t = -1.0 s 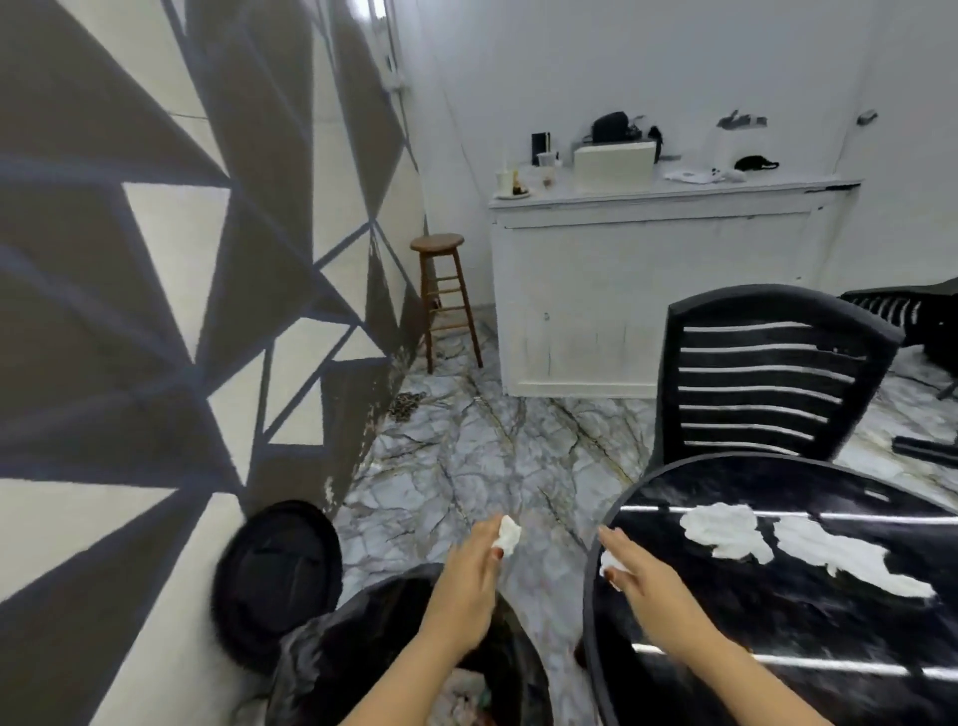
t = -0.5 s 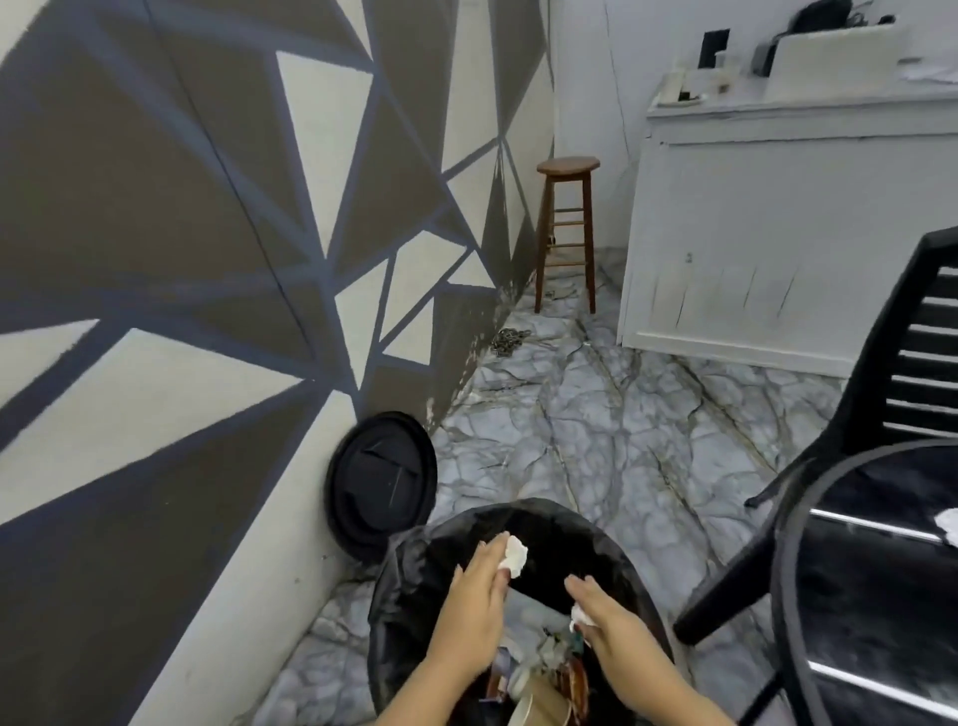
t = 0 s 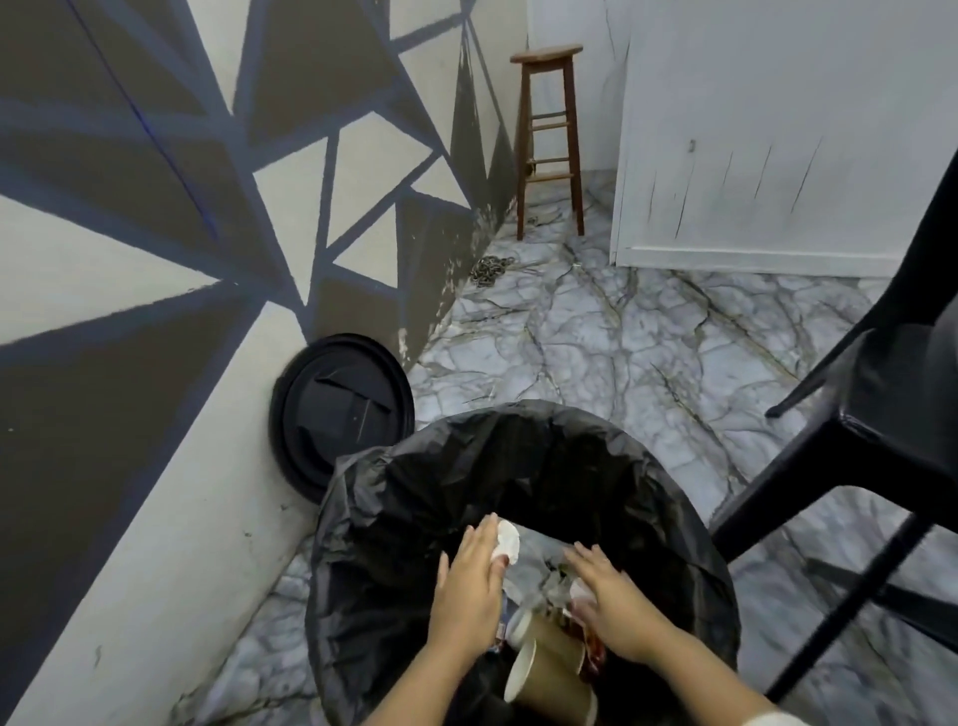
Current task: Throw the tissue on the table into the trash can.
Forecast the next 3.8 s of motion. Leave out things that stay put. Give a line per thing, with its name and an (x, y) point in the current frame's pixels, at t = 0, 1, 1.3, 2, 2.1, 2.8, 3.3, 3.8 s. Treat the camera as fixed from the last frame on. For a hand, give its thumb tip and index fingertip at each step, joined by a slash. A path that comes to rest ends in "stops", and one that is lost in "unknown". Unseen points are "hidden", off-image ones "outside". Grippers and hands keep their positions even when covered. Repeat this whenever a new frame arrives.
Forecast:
crumpled white tissue: outside outside outside outside outside outside outside (769, 110)
left hand: (502, 549)/(492, 506) outside outside outside outside outside outside outside
right hand: (569, 586)/(566, 532) (908, 179)/(936, 80) unknown

